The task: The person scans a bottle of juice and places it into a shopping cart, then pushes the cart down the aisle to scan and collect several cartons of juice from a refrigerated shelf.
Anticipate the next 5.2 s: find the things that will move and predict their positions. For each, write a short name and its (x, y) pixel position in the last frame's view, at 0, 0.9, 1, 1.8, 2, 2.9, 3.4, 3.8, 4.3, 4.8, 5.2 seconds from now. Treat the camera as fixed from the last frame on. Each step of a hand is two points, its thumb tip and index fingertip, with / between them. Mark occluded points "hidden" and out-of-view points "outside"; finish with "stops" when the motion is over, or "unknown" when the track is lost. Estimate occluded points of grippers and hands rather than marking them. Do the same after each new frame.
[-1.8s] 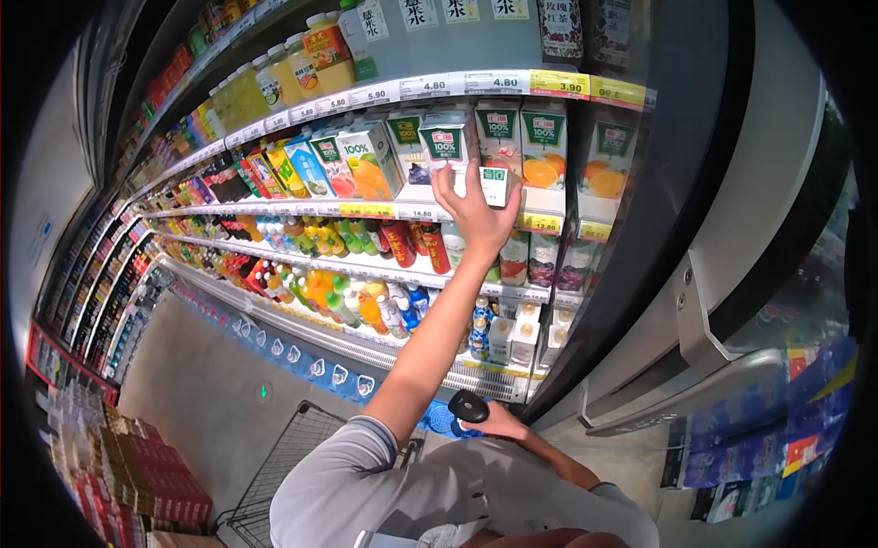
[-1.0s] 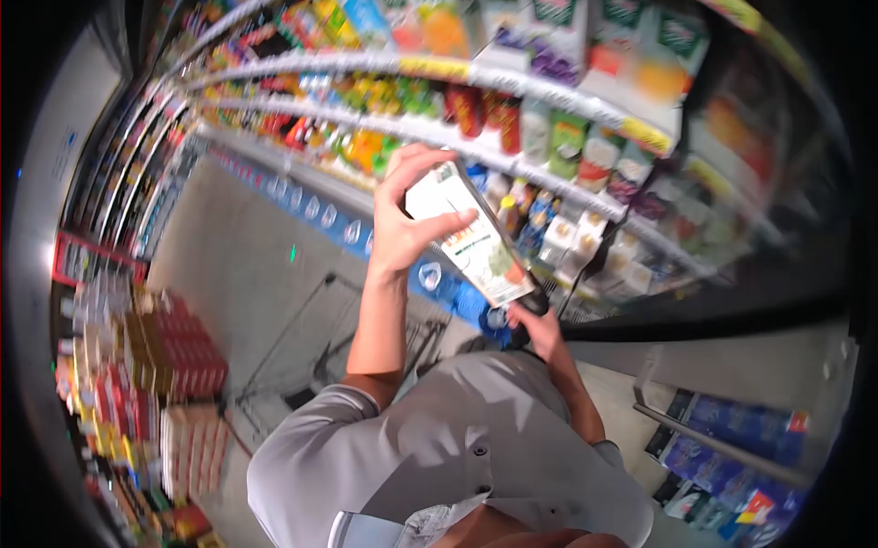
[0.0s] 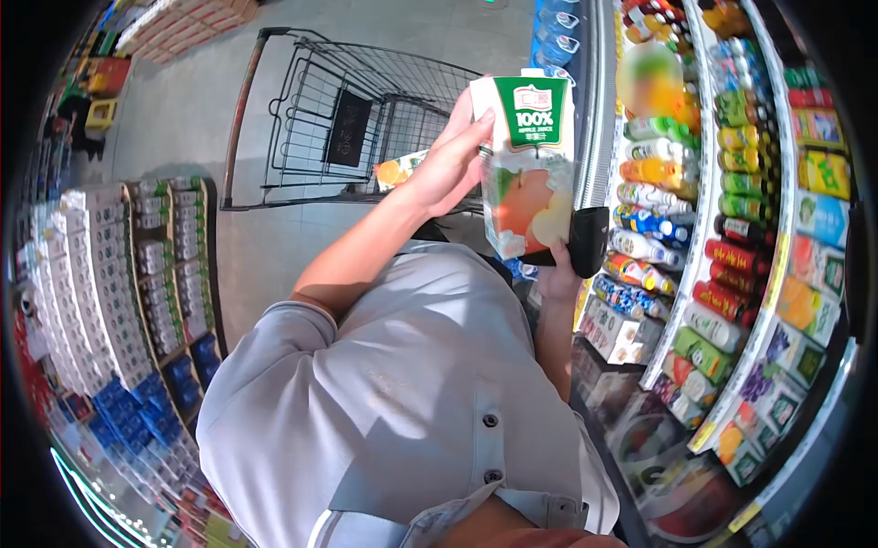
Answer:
apple juice carton: (527, 167) (496, 120) (470, 109) (409, 109) (386, 114) (453, 157) (494, 221) (499, 255) (541, 256) (536, 226) (638, 139)
black handheld barcode scanner: (586, 241) (559, 156) (557, 159) (423, 202) (392, 210) (490, 283) (536, 311) (536, 327) (589, 320) (607, 292) (688, 239)
left hand: (491, 109)/(497, 82) (336, 67)/(413, 56) (346, 64)/(422, 56) (376, 82)/(428, 85) (367, 75)/(426, 81) (479, 101)/(539, 134) (483, 150)/(525, 139) (472, 205)/(502, 168) (415, 220)/(518, 181) (491, 231)/(523, 167) (669, 191)/(654, 63)
right hand: (549, 243)/(565, 208) (541, 164)/(523, 140) (543, 168)/(523, 143) (427, 180)/(431, 152) (401, 193)/(396, 163) (478, 291)/(502, 259) (493, 315)/(534, 257) (489, 342)/(520, 273) (518, 319)/(515, 240) (586, 313)/(571, 235) (663, 246)/(652, 174)

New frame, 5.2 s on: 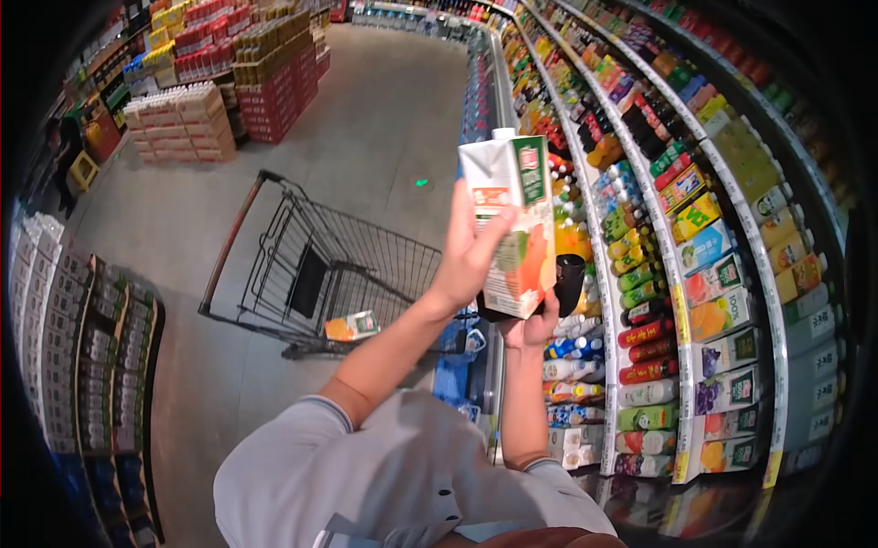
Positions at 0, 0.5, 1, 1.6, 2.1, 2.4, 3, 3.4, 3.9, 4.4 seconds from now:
apple juice carton: (512, 222) (563, 238) (582, 253) (559, 243) (571, 243) (571, 254) (557, 251) (534, 245) (531, 254) (546, 246)
black handheld barcode scanner: (567, 284) (594, 297) (587, 298) (602, 313) (587, 309) (573, 319) (573, 314) (586, 304) (581, 311) (591, 313)
left hand: (509, 206)/(501, 178) (558, 235)/(554, 191) (600, 274)/(579, 204) (565, 257)/(530, 190) (528, 243)/(540, 192) (526, 247)/(545, 204) (557, 258)/(538, 198) (511, 214)/(533, 205) (515, 225)/(541, 226) (494, 219)/(518, 203)
right hand: (551, 291)/(534, 257) (590, 302)/(570, 268) (585, 306)/(567, 268) (593, 329)/(585, 265) (592, 324)/(555, 263) (590, 326)/(545, 265) (589, 324)/(545, 270) (583, 310)/(558, 280) (548, 312)/(562, 281) (575, 315)/(561, 278)

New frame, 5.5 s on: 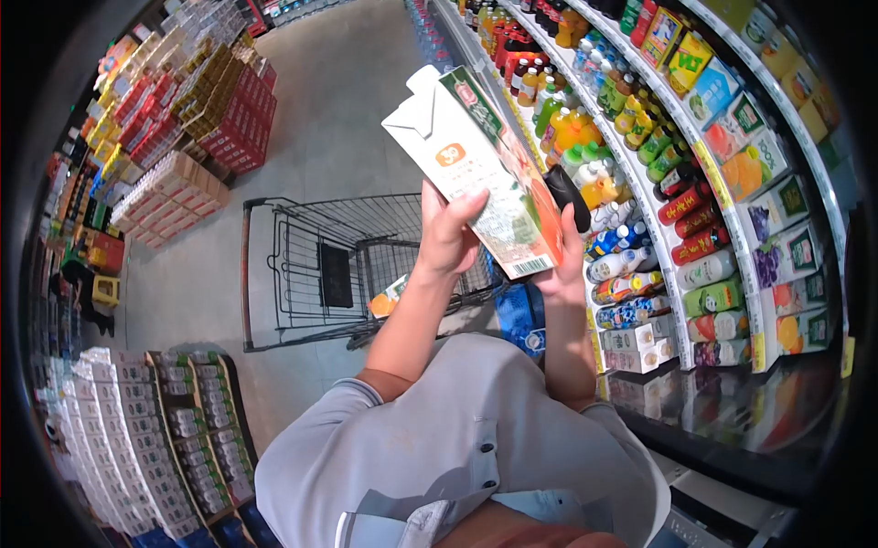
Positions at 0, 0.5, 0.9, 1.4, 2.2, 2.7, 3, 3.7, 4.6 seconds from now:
apple juice carton: (476, 173) (411, 157) (400, 167) (379, 227) (391, 266) stops
grape juice carton: (786, 251) (786, 251) (786, 251) (786, 251) (786, 251) (786, 251) (786, 251) (795, 256) (626, 243)
black handheld barcode scanner: (568, 200) (546, 254) (479, 263) (460, 263) (467, 337) (550, 311) (647, 336) (725, 354) (693, 355)
left hand: (476, 193)/(476, 144) (401, 158)/(384, 135) (393, 164)/(377, 150) (382, 224)/(362, 212) (399, 264)/(391, 254) (431, 261)/(428, 263) (554, 233)/(551, 227) (807, 283)/(814, 232) (648, 214)/(650, 203)
right hand: (568, 205)/(521, 190) (521, 280)/(525, 260) (456, 285)/(466, 284) (443, 279)/(453, 277) (448, 339)/(462, 345) (536, 316)/(547, 314) (627, 336)/(637, 330) (706, 342)/(720, 331) (682, 341)/(687, 315)

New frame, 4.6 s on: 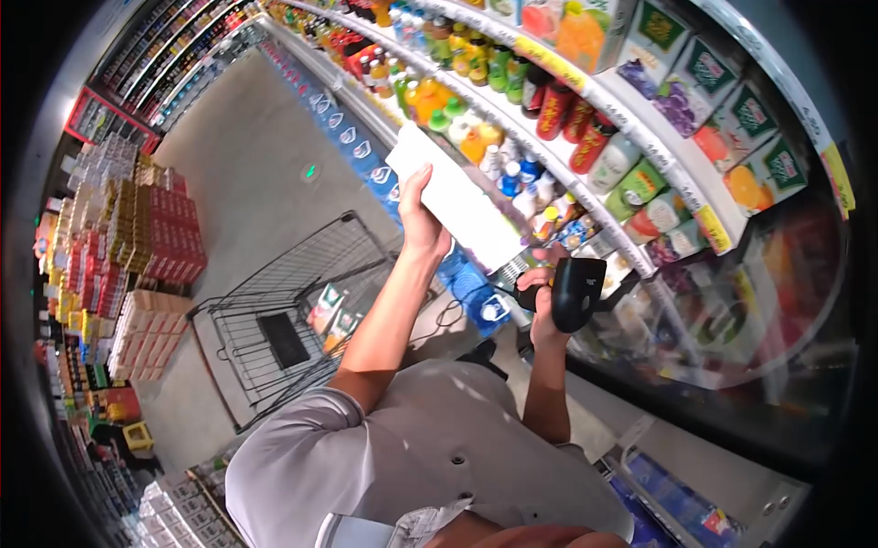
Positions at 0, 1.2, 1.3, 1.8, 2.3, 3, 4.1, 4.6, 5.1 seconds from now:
grape juice carton: (457, 199) (226, 260) (222, 265) (214, 271) (206, 285) (185, 299) (327, 319) stops
black handheld barcode scanner: (576, 293) (284, 282) (277, 289) (293, 312) (309, 336) (283, 334) (358, 360) (342, 351) (350, 338)
wire shopping cart: (295, 318) (295, 318) (295, 318) (295, 318) (295, 318) (295, 318) (295, 318) (295, 321) (267, 313)
left hand: (422, 169)/(434, 151) (176, 252)/(186, 228) (173, 258)/(180, 232) (180, 272)/(170, 248) (185, 282)/(165, 271) (185, 289)/(154, 282) (337, 317)/(322, 301) (362, 328)/(363, 332) (363, 328)/(361, 330)
right hand: (546, 285)/(547, 248) (263, 298)/(273, 251) (257, 306)/(266, 256) (281, 327)/(280, 297) (305, 360)/(312, 358) (283, 360)/(294, 351) (343, 373)/(353, 381) (328, 366)/(342, 367) (339, 354)/(355, 343)

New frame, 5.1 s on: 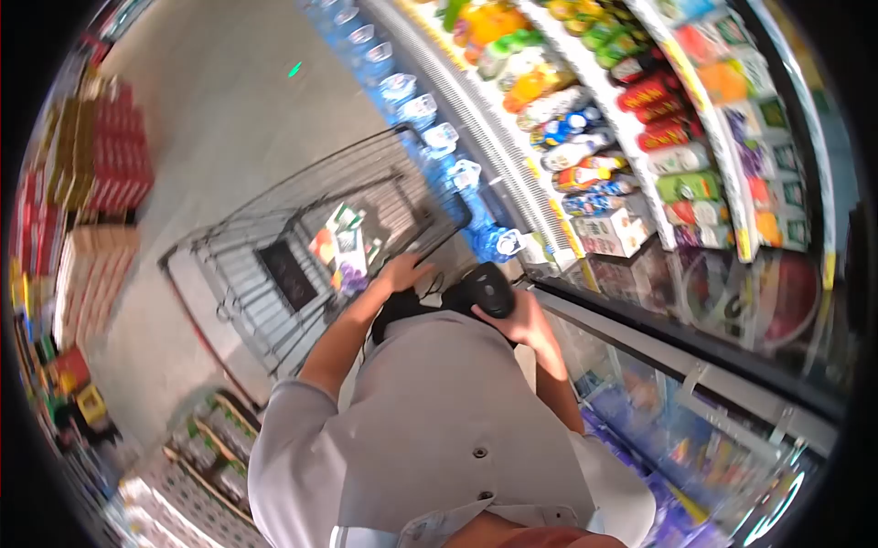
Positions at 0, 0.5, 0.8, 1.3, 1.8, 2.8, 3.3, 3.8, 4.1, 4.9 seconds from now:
blueberry juice carton with green and gold label: (757, 121) (757, 121) (757, 121) (757, 121) (757, 121) (765, 127) (759, 143) (766, 141) (758, 189) (605, 202)
black handheld barcode scanner: (487, 292) (582, 282) (606, 280) (612, 285) (633, 289) (654, 277) (667, 276) (669, 270) (681, 260) (652, 261)
wire shopping cart: (318, 253) (342, 244) (353, 249) (305, 245) stops
left hand: (431, 267)/(418, 266) (435, 254)/(420, 246) (458, 263)/(439, 237) (486, 280)/(472, 278) (558, 196)/(554, 185) (777, 133)/(792, 124) (774, 153)/(785, 144) (784, 155)/(792, 141) (790, 197)/(798, 168) (668, 207)/(639, 171)
right hand: (478, 313)/(487, 297) (574, 300)/(576, 282) (604, 300)/(605, 278) (605, 302)/(605, 295) (633, 310)/(635, 294) (652, 300)/(653, 284) (665, 298)/(664, 284) (664, 289)/(664, 276) (675, 270)/(672, 261) (641, 279)/(625, 229)

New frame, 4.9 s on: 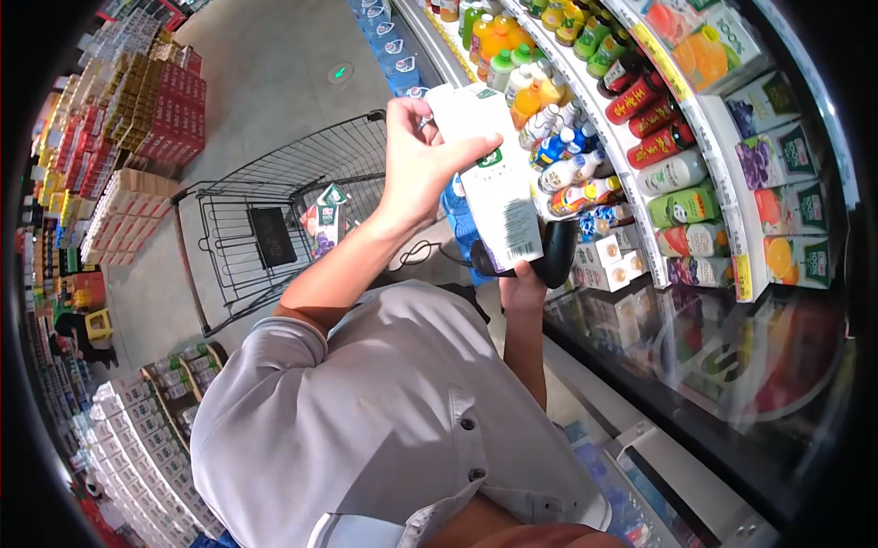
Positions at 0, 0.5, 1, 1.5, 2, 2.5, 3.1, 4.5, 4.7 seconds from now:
blueberry juice carton with green and gold label: (490, 175) (350, 151) (274, 162) (277, 167) (299, 170) (320, 181) (414, 176) (746, 103) (739, 99)
black handheld barcode scanner: (553, 252) (379, 189) (310, 198) (296, 221) (317, 236) (344, 234) (479, 276) (589, 293) (593, 291)
left hand: (495, 145)/(446, 106) (303, 171)/(277, 184) (244, 169)/(230, 188) (251, 169)/(234, 187) (253, 166)/(272, 158) (267, 179)/(289, 161) (399, 192)/(406, 175) (760, 144)/(753, 119) (744, 148)/(736, 123)
right hand: (519, 266)/(527, 213) (340, 215)/(361, 168) (296, 225)/(305, 214) (281, 248)/(291, 240) (298, 252)/(307, 250) (320, 242)/(331, 218) (438, 298)/(466, 263) (585, 317)/(592, 292) (590, 314)/(596, 295)

